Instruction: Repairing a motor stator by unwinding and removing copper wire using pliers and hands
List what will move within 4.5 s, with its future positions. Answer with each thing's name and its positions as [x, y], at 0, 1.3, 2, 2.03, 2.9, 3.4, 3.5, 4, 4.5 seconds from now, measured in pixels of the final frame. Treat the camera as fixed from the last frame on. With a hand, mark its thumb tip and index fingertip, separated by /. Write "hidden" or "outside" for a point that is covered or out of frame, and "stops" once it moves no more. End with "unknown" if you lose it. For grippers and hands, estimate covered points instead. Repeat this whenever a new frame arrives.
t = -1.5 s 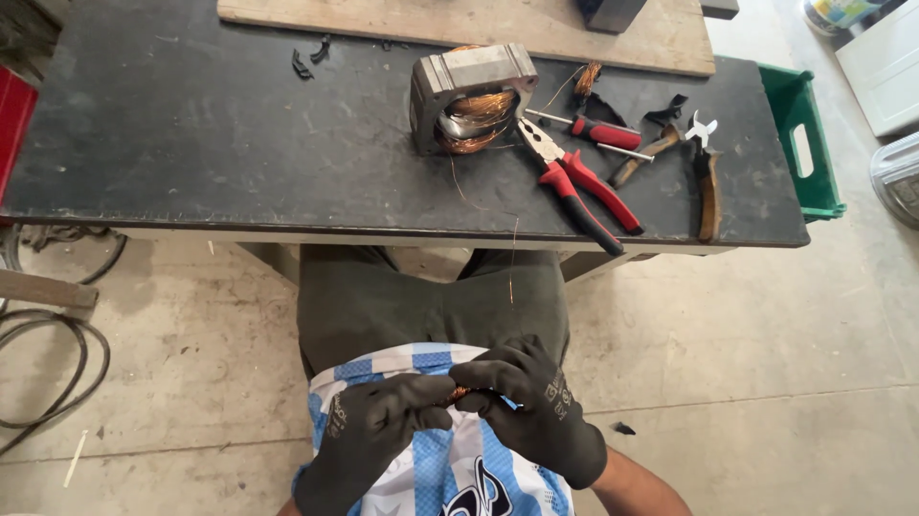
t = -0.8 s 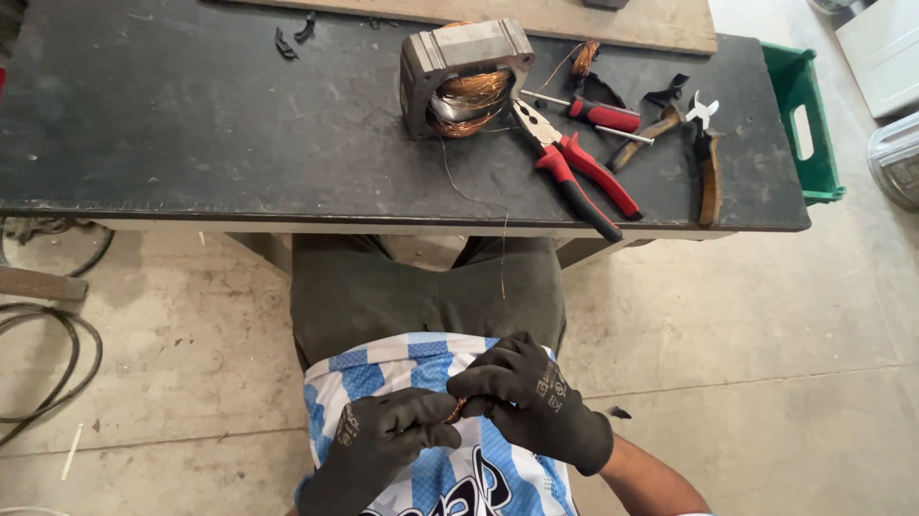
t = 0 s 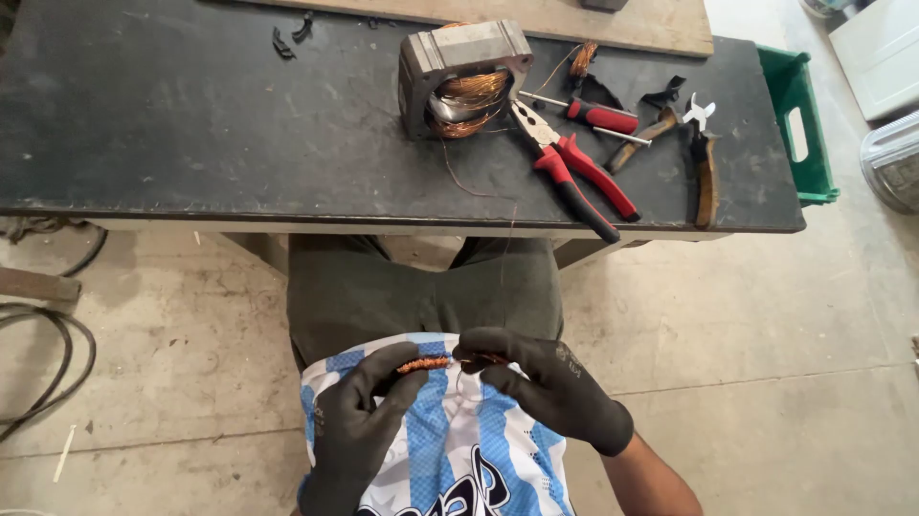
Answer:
small twisted copper wire bundle: [438, 363] [449, 365] [451, 338] [452, 338] [594, 360] [782, 313] [747, 307] [579, 303] [504, 330]
left hand: [421, 384]/[415, 357] [447, 370]/[438, 346] [456, 365]/[434, 317] [455, 364]/[436, 319] [536, 389]/[548, 317] [288, 340]/[296, 341] [229, 327]/[239, 344] [390, 411]/[376, 318] [483, 356]/[505, 337]
right hand: [483, 378]/[464, 341] [470, 388]/[445, 346] [474, 345]/[449, 322] [474, 345]/[449, 321] [569, 356]/[574, 328] [744, 309]/[766, 287] [719, 310]/[735, 288] [564, 325]/[576, 292] [524, 350]/[510, 329]

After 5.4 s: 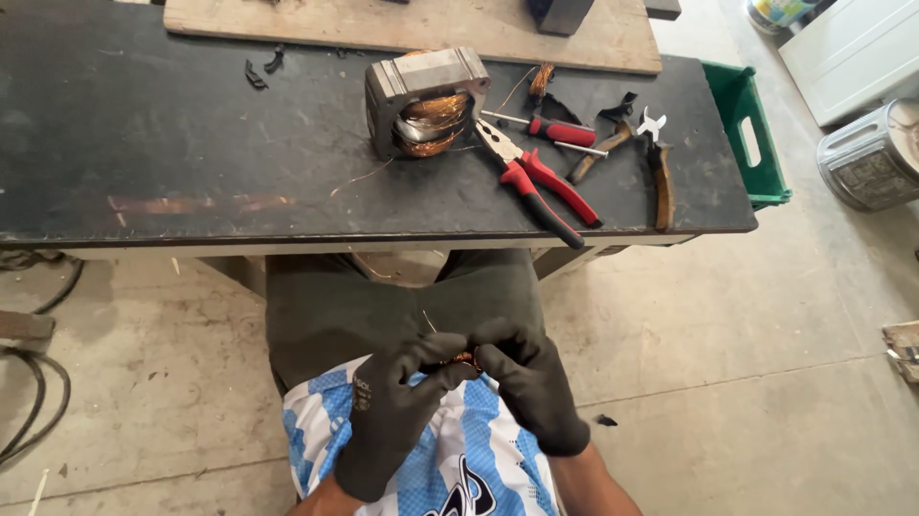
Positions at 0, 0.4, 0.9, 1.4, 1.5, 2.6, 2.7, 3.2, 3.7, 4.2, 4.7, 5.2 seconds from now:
small twisted copper wire bundle: [462, 358] [467, 344] hidden hidden hidden [463, 380] [454, 390] [461, 333] [458, 363] [439, 340] [459, 368] [460, 341]
left hand: [470, 374]/[460, 349] [456, 363]/[454, 339] [467, 350]/[453, 345] [475, 393]/[474, 355] [468, 392]/[464, 356] [428, 370]/[433, 364] [435, 364]/[432, 356] [458, 385]/[452, 368] [421, 359]/[417, 350] [438, 359]/[435, 348] [438, 388]/[439, 377] [448, 377]/[442, 371]
right hand: [482, 356]/[475, 347] [469, 366]/[466, 329] [467, 352]/[448, 320] [482, 359]/[468, 356] [488, 347]/[473, 357] [474, 390]/[456, 372] [462, 396]/[457, 379] [468, 339]/[458, 336] [468, 359]/[455, 360] [456, 343]/[455, 347] [478, 371]/[466, 365] [478, 349]/[487, 351]

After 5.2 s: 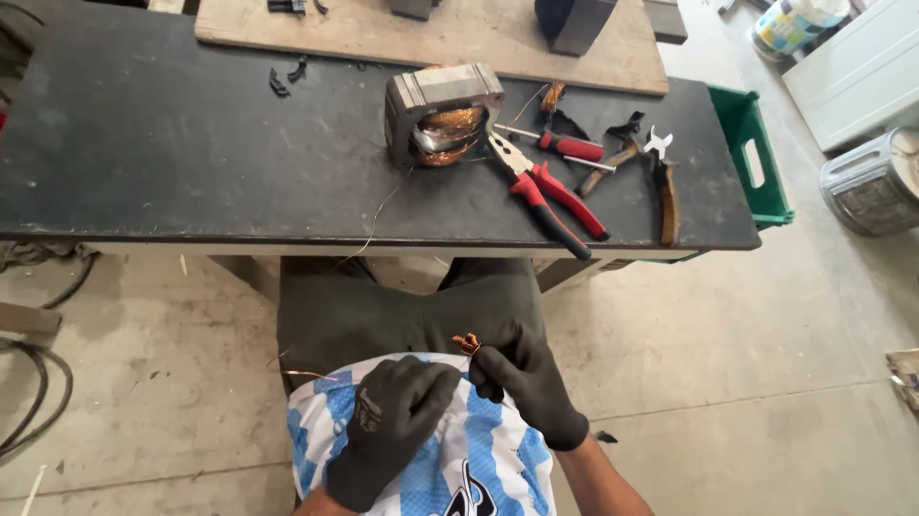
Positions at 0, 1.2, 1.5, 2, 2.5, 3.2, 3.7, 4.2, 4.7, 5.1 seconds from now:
small twisted copper wire bundle: [467, 344] [457, 386] [469, 397] [479, 398] [482, 338] [465, 378] [456, 319] [450, 226] [451, 162] [440, 172]
left hand: [454, 380]/[449, 374] [447, 374]/[440, 368] [457, 398]/[458, 395] [454, 386]/[455, 383] [445, 384]/[450, 375] [432, 337]/[434, 338] [439, 309]/[434, 296] [451, 246]/[446, 244] [437, 173]/[435, 169] [463, 112]/[461, 106]
right hand: [484, 352]/[492, 356] [476, 391]/[452, 334] [490, 399]/[457, 332] [499, 393]/[461, 336] [498, 355]/[496, 291] [481, 368]/[451, 282] [476, 314]/[444, 235] [478, 231]/[462, 160] [472, 167]/[451, 103] [465, 170]/[452, 173]

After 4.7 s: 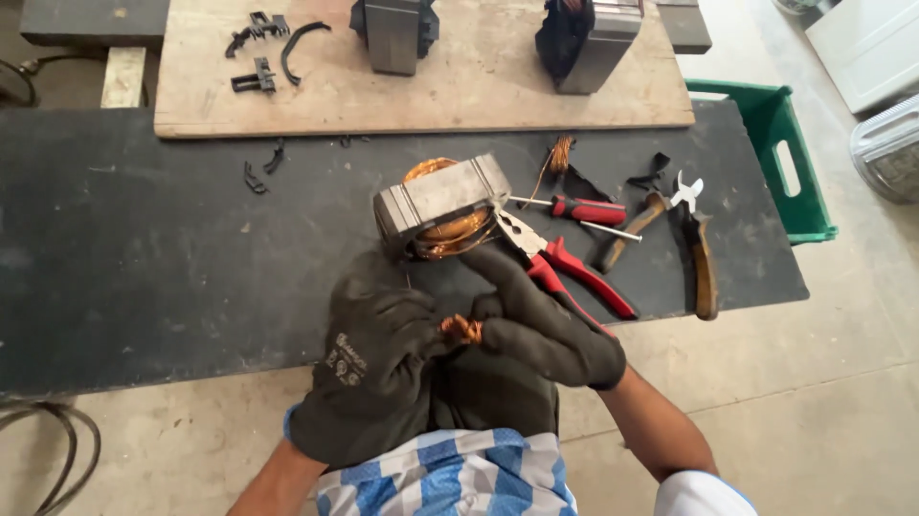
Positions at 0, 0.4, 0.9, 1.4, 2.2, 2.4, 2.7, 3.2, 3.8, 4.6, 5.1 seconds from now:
small twisted copper wire bundle: [461, 330] [447, 334] [459, 256] [423, 256] [377, 270] [385, 268] [382, 264] [386, 262] [425, 260] hidden hidden
steel motor stator with copper windings: [442, 208] [442, 208] [442, 208] [442, 208] [442, 208] [442, 208] [442, 208] [442, 208] [442, 208] [446, 198] [479, 230]
left hand: [446, 356]/[442, 336] [472, 273]/[468, 260] [443, 284]/[444, 262] [409, 286]/[412, 262] [400, 302]/[390, 269] [407, 312]/[389, 269] [395, 308]/[389, 255] [384, 302]/[387, 262] [417, 296]/[411, 268] [417, 243]/[388, 180] [421, 310]/[409, 281]
right hand: [485, 329]/[456, 248] [478, 333]/[463, 335] [488, 292]/[479, 277] [460, 288]/[433, 282] [423, 281]/[417, 290] [425, 269]/[422, 293] [422, 281]/[416, 299] [427, 305]/[427, 315] [446, 290]/[430, 272] [450, 269]/[451, 234] [521, 280]/[514, 257]

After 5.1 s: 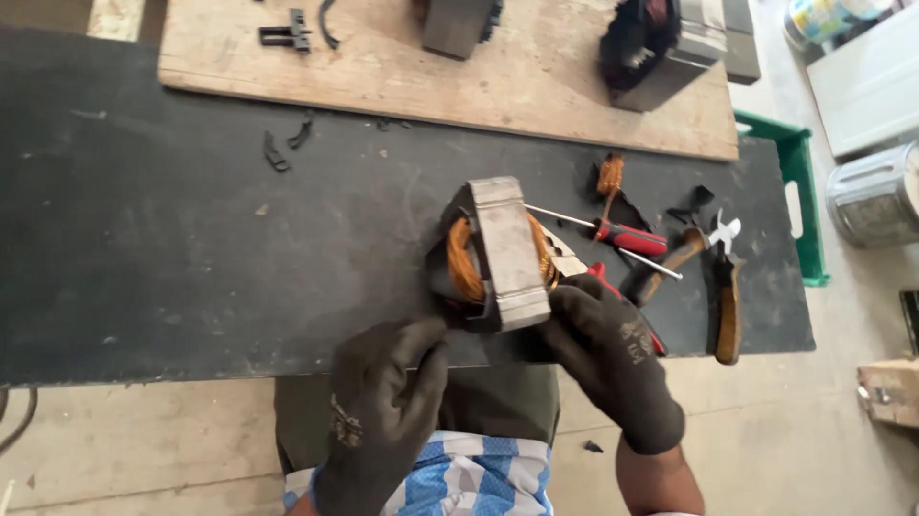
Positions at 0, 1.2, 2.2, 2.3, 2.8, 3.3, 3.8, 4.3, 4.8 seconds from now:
steel motor stator with copper windings: [495, 255] [503, 256] [482, 252] [479, 255] [454, 267] [451, 264] [431, 264] stops
red-handled combination pliers: [590, 280] [590, 280] [590, 280] [590, 280] [604, 254] [594, 261] stops
brown-handled wire cutters: [712, 258] [712, 258] [712, 258] [712, 258] [747, 257] [739, 264] stops
left hand: [441, 354]/[435, 324] [453, 331]/[459, 294] [438, 348]/[441, 266] [482, 360]/[454, 272] [423, 333]/[416, 292] [384, 299]/[404, 271] [344, 289]/[364, 245] [353, 300]/[373, 256] [380, 256]/[388, 238]
right hand: [544, 329]/[540, 303] [518, 312]/[514, 303] [526, 332]/[537, 249] [536, 346]/[567, 260] [586, 301]/[589, 264] [473, 367]/[486, 308] [444, 356]/[443, 315] [461, 332]/[463, 307] [435, 348]/[434, 313]

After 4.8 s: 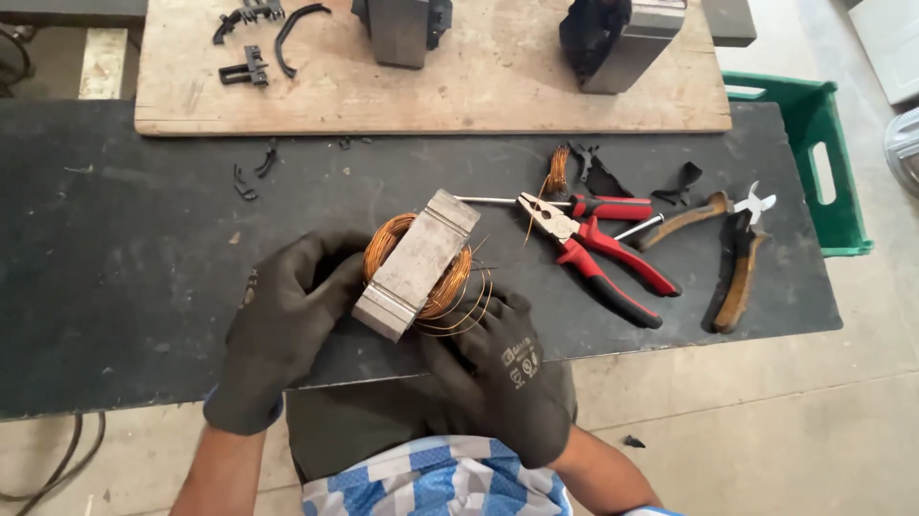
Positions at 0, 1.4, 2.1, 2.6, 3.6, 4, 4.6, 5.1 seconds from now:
left hand: [358, 269]/[370, 249] [471, 424]/[464, 378] [490, 473]/[500, 456] [491, 416]/[503, 383] [341, 387]/[345, 359] [344, 298]/[356, 255] [360, 273]/[375, 229] [372, 252]/[367, 241]
right hand: [424, 353]/[418, 318] [576, 456]/[569, 457] [587, 396]/[572, 372] [736, 470]/[713, 467] [536, 376]/[532, 332] [474, 362]/[466, 318] [479, 317]/[482, 280] [458, 305]/[473, 300]

